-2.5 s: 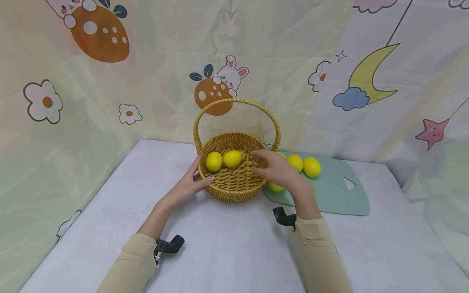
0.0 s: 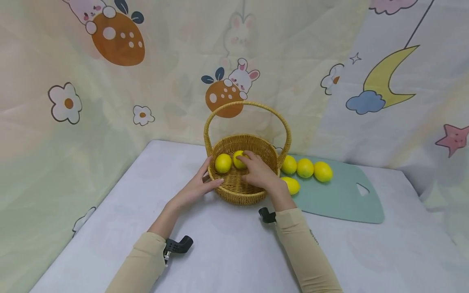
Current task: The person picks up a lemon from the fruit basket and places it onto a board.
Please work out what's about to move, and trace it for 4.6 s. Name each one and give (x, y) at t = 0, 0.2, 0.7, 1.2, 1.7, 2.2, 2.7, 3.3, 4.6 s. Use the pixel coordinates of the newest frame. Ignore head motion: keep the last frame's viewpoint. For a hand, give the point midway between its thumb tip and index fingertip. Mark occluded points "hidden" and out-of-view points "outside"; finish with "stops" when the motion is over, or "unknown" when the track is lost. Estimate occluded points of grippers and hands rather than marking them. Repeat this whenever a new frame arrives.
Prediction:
yellow lemon: (240, 160) (240, 161) (238, 171) (241, 175) (246, 170) (257, 170) (269, 170) (296, 165) (312, 186)
right hand: (241, 167) (242, 166) (237, 170) (239, 176) (245, 172) (255, 171) (268, 171) (296, 166) (312, 180)

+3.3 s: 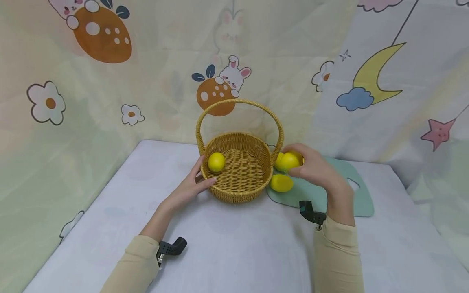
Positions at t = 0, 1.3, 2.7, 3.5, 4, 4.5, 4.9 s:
yellow lemon: (289, 163) (305, 182) stops
right hand: (289, 163) (305, 177) (263, 164) (239, 170) (232, 166) (222, 170) (219, 166)

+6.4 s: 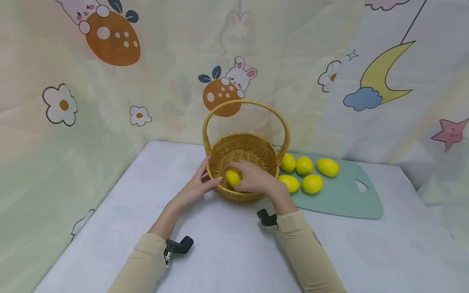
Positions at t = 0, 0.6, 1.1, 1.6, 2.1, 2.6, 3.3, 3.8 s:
yellow lemon: (234, 177) (251, 169) (265, 170) (284, 168) (314, 168) (336, 171) (337, 188) (330, 186)
right hand: (232, 178) (249, 170) (263, 170) (281, 168) (310, 165) (333, 167) (335, 185) (333, 183)

